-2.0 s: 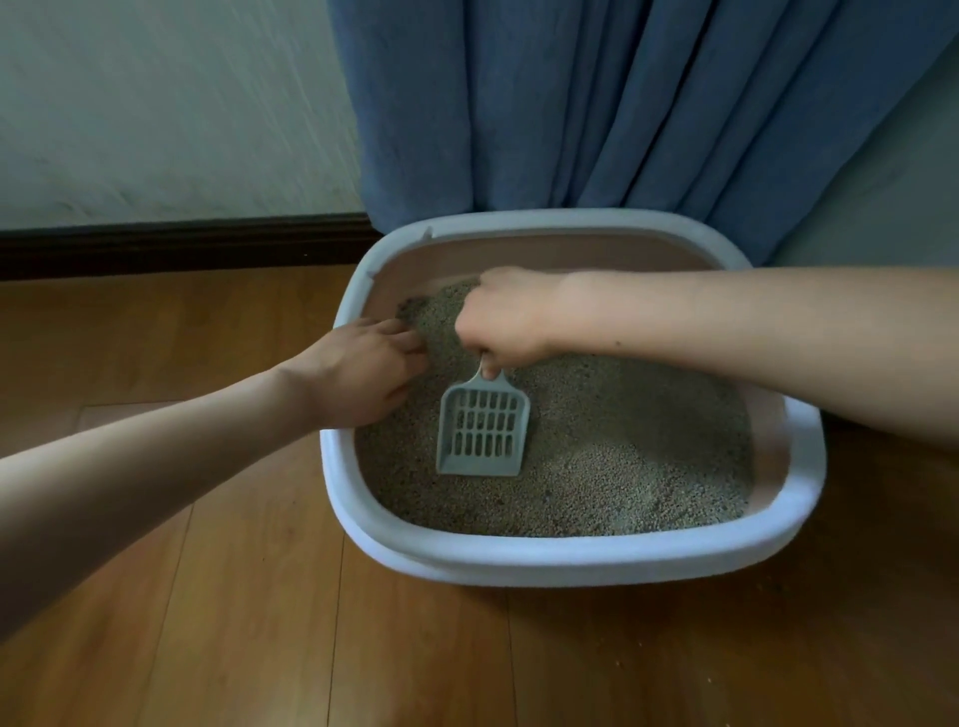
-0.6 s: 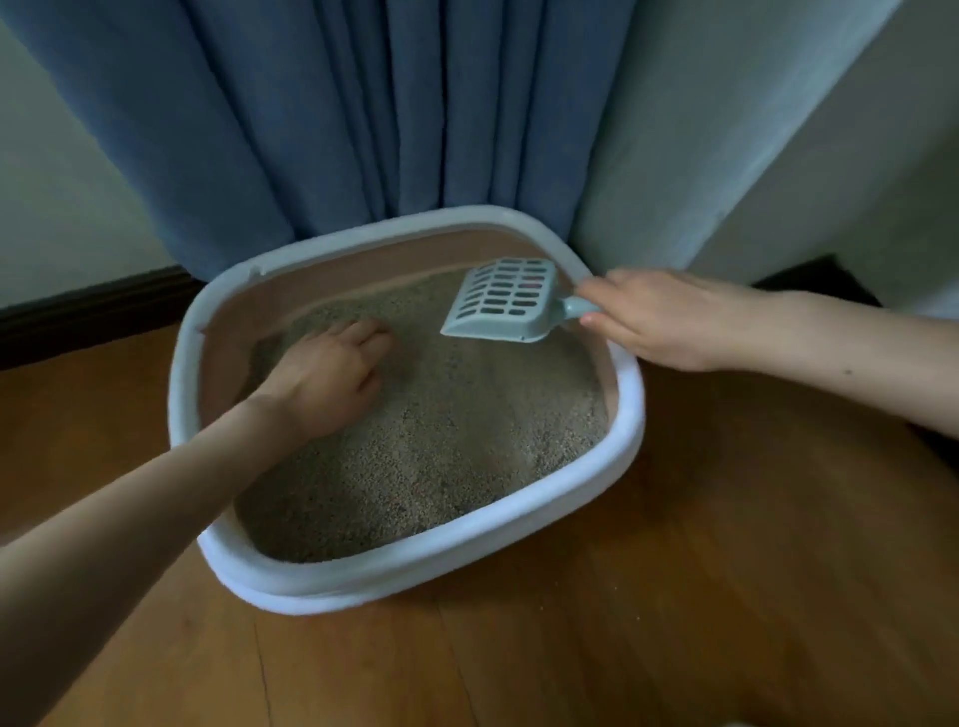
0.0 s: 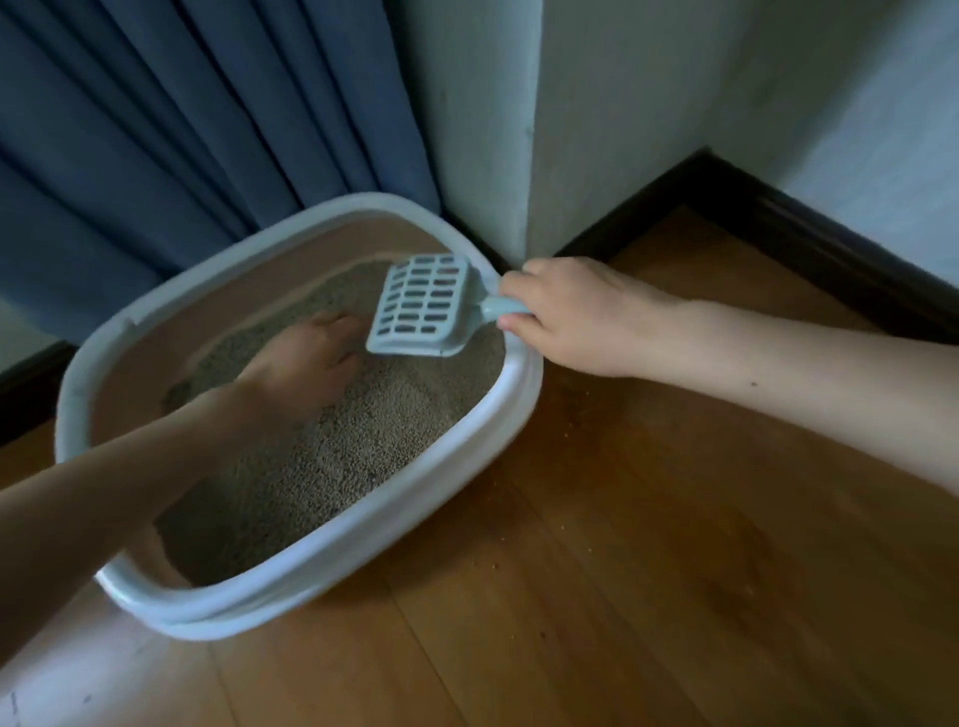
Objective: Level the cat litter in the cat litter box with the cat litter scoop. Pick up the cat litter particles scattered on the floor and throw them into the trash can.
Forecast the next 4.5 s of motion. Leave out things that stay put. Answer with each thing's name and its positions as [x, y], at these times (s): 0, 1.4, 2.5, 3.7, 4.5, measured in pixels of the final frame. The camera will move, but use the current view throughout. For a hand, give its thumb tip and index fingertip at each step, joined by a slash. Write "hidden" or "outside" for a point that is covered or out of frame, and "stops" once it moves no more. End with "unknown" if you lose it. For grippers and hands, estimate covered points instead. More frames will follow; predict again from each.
light blue slotted litter scoop: [450, 307] [436, 373] [447, 377] stops
small bunch of cat litter particles: hidden hidden hidden [497, 532] [503, 567]
left hand: [356, 348]/[374, 312] [392, 371]/[401, 339] [533, 569]/[547, 537] [431, 608]/[423, 564] [413, 622]/[407, 576]
right hand: [496, 305]/[515, 299] [437, 366]/[460, 361] [544, 408]/[535, 369] [515, 504]/[498, 457] [530, 523]/[496, 497]

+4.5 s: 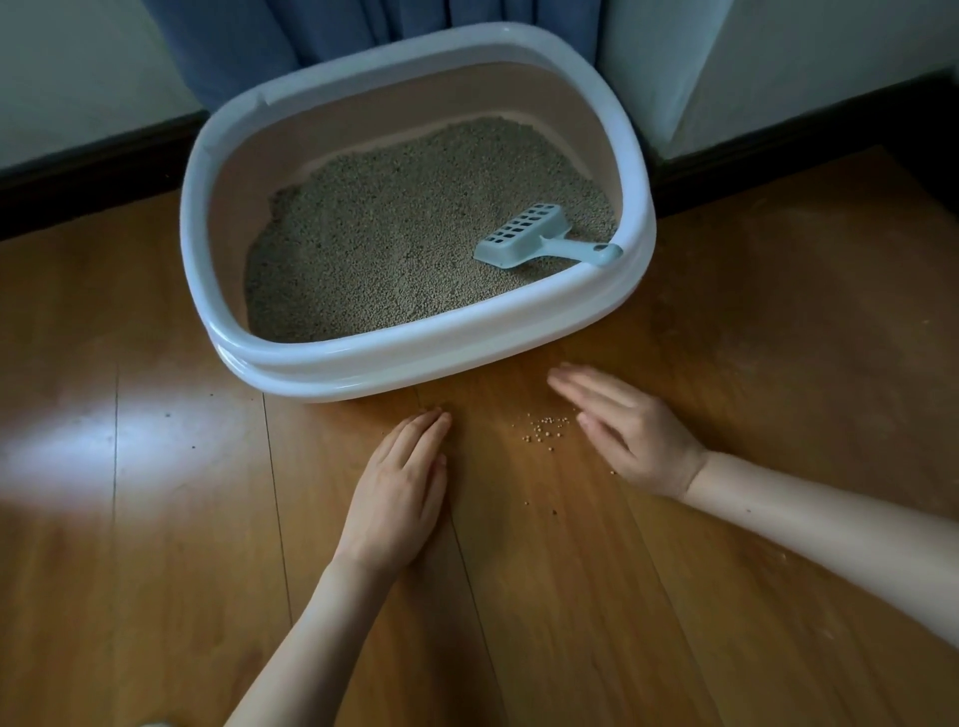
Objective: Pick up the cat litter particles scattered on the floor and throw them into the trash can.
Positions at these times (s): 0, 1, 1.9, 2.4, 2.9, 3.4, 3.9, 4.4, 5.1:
small bunch of cat litter particles: [545, 430] [545, 430] [545, 430] [545, 430] [545, 430] [545, 430] [523, 442] [445, 488] [437, 483]
left hand: [439, 453]/[444, 418] [432, 479]/[442, 444] [440, 461]/[448, 425] [440, 463]/[447, 424] [406, 447]/[445, 414] [405, 448]/[442, 413] [419, 447]/[458, 412] [440, 436]/[471, 408] [429, 438]/[466, 408]
right hand: [577, 410]/[551, 377] [524, 474]/[490, 445] [509, 501]/[471, 453] [498, 459]/[474, 414] [517, 450]/[494, 417] [535, 458]/[527, 408] [533, 424]/[537, 432] [529, 425]/[513, 419] [549, 438]/[545, 432]

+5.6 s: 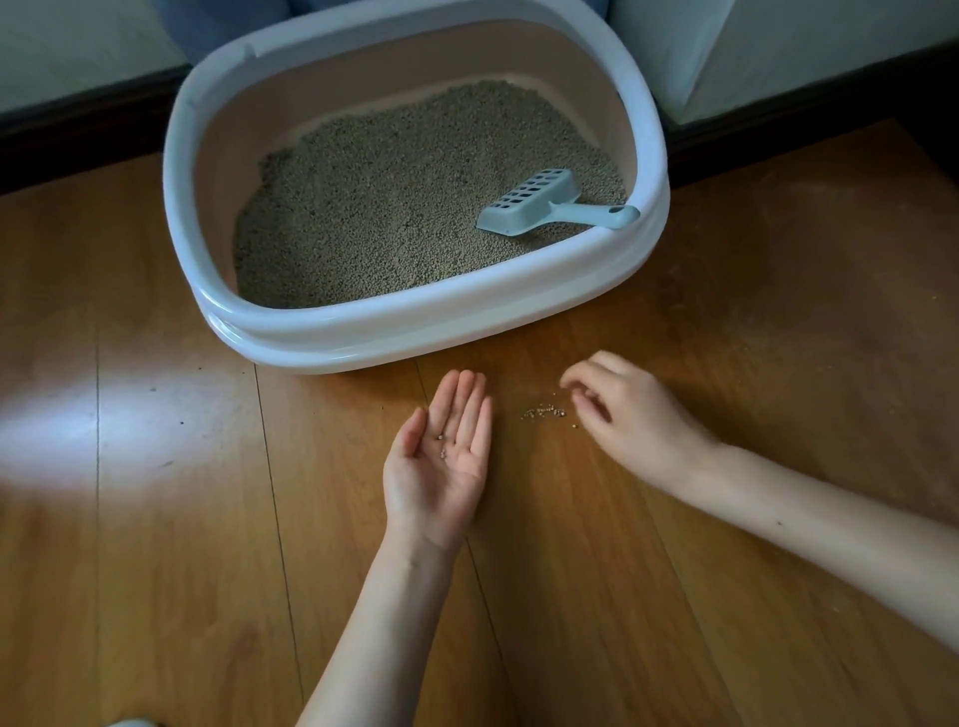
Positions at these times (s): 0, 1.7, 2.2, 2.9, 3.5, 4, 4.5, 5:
small bunch of cat litter particles: [442, 447] [469, 452] [470, 469] [471, 494] [454, 482] [434, 480] [455, 473] [443, 458]
left hand: [437, 408]/[474, 377] [465, 408]/[503, 378] unknown
right hand: [576, 392]/[556, 379] [488, 430]/[471, 430] unknown

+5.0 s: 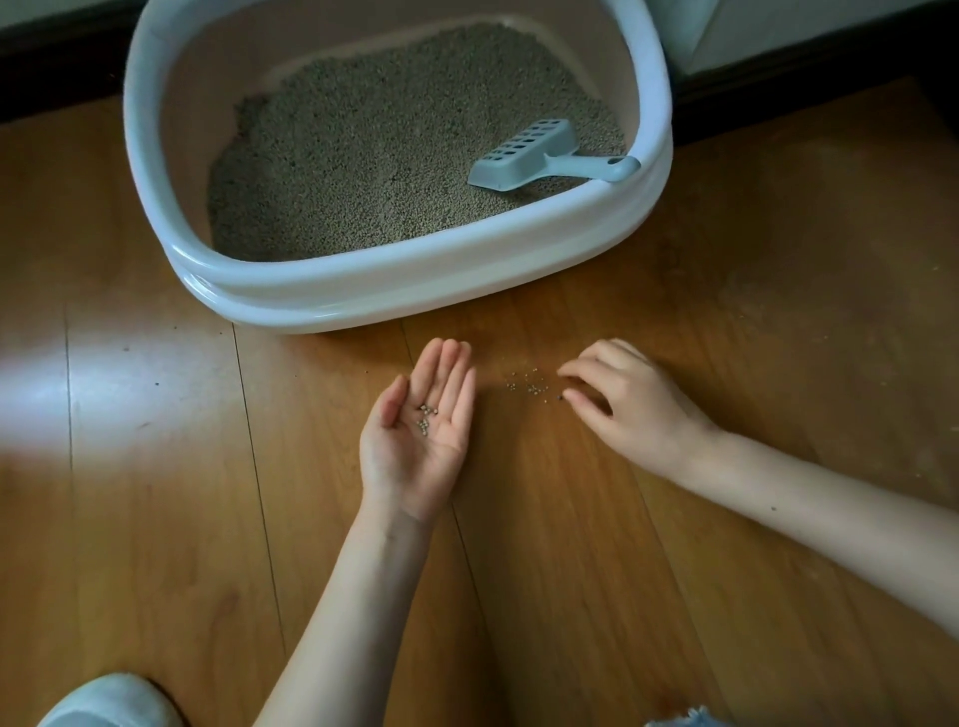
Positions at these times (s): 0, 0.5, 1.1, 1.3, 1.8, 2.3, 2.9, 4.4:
small bunch of cat litter particles: [426, 418] [424, 420] [450, 414] [422, 410] [424, 411] [456, 411] [419, 413] [424, 418]
left hand: [418, 376]/[457, 346] [416, 375]/[455, 346] [446, 372]/[487, 343] [421, 368]/[456, 338] [420, 369]/[455, 338] [448, 369]/[489, 337] [415, 370]/[451, 338] [418, 374]/[456, 342]
right hand: [571, 390]/[559, 368] [550, 400]/[550, 402] [502, 370]/[482, 355] [535, 390]/[529, 359] [537, 383]/[537, 383] [477, 390]/[461, 383] [550, 397]/[542, 386] [549, 378]/[539, 350]

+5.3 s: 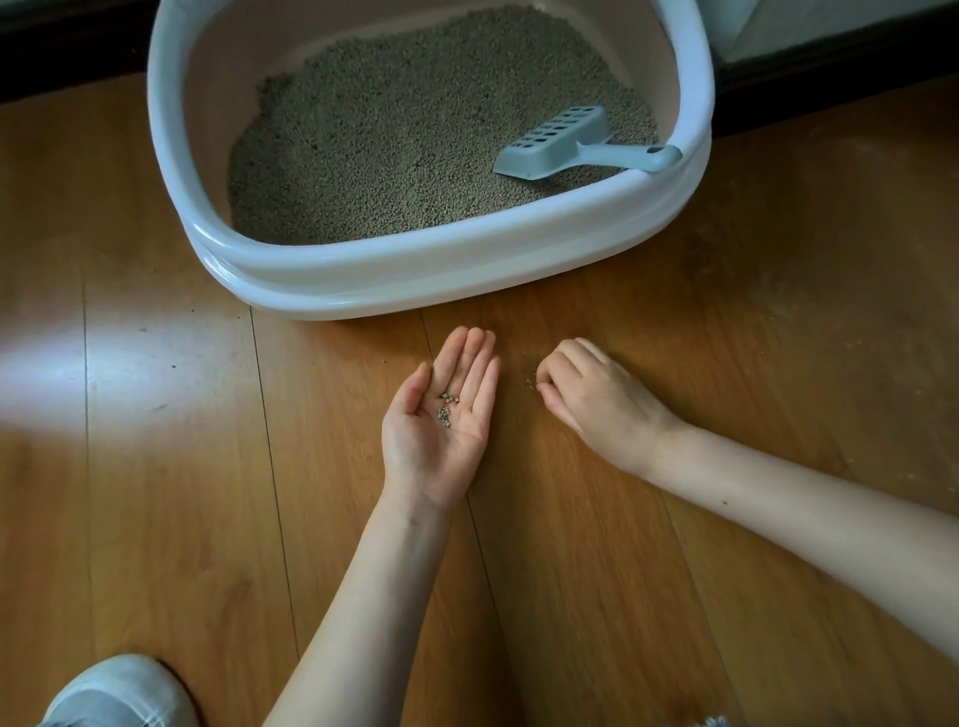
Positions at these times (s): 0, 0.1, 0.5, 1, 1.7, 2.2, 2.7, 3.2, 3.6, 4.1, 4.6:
small bunch of cat litter particles: [447, 409] [449, 408] [438, 402] [435, 406] [468, 410] [421, 407] [419, 406] [422, 408] [437, 414] [420, 406] [420, 406]
left hand: [440, 365]/[481, 334] [445, 365]/[486, 335] [434, 359]/[472, 330] [431, 364]/[469, 333] [460, 363]/[503, 329] [416, 362]/[451, 331] [413, 363]/[450, 332] [418, 363]/[453, 332] [431, 370]/[472, 340] [414, 359]/[449, 328] [413, 361]/[449, 330]
right hand: [543, 386]/[542, 385] [534, 368]/[532, 369] [561, 359]/[543, 334] [535, 393]/[528, 380] [496, 392]/[471, 377] [562, 396]/[553, 384] [548, 374]/[532, 363] [524, 389]/[520, 382] [533, 368]/[527, 379] [563, 363]/[546, 347] [532, 378]/[531, 374]

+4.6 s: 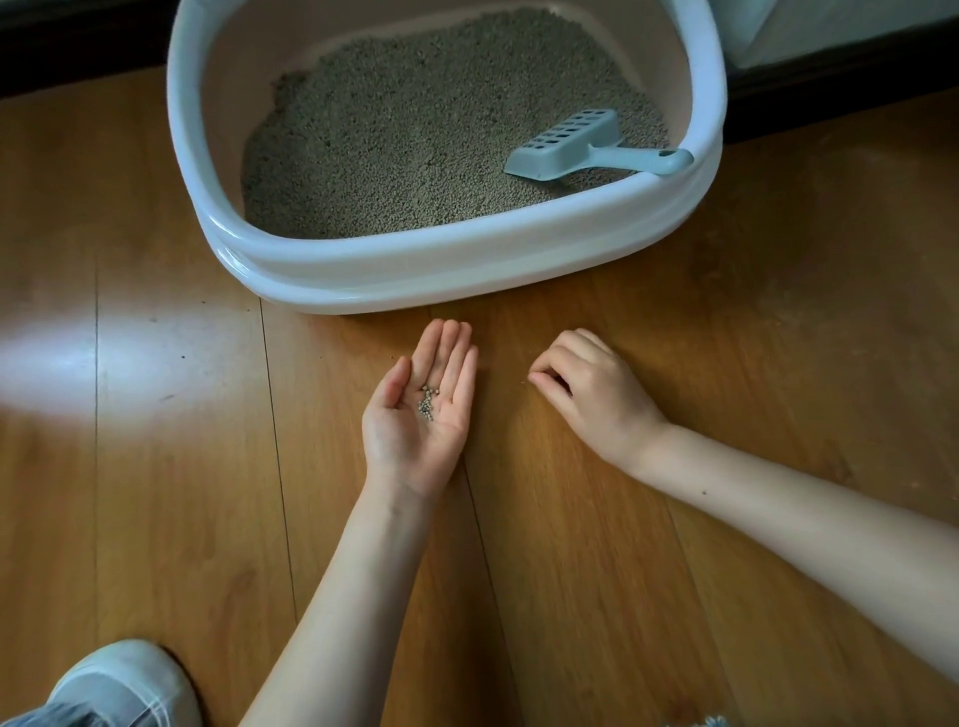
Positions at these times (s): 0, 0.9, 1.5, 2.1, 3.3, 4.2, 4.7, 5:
light blue slotted litter scoop: [590, 148] [590, 148] [590, 148] [590, 148] [590, 148] [590, 148] [583, 136] [566, 73]
small bunch of cat litter particles: [427, 402] [424, 398] [429, 405] [461, 402] [476, 395] [479, 355] [352, 186] [341, 158]
left hand: [421, 357]/[458, 327] [419, 352]/[454, 323] [423, 361]/[458, 330] [454, 357]/[495, 326] [498, 349]/[518, 325] [474, 297]/[519, 244] [342, 115]/[386, 32] [327, 96]/[370, 23]
right hand: [538, 377]/[537, 373] [550, 388]/[545, 369] [538, 353]/[537, 350] [505, 357]/[487, 350] [501, 356]/[502, 359] [611, 136]/[592, 132] [616, 142]/[591, 124] [600, 89]/[565, 20]

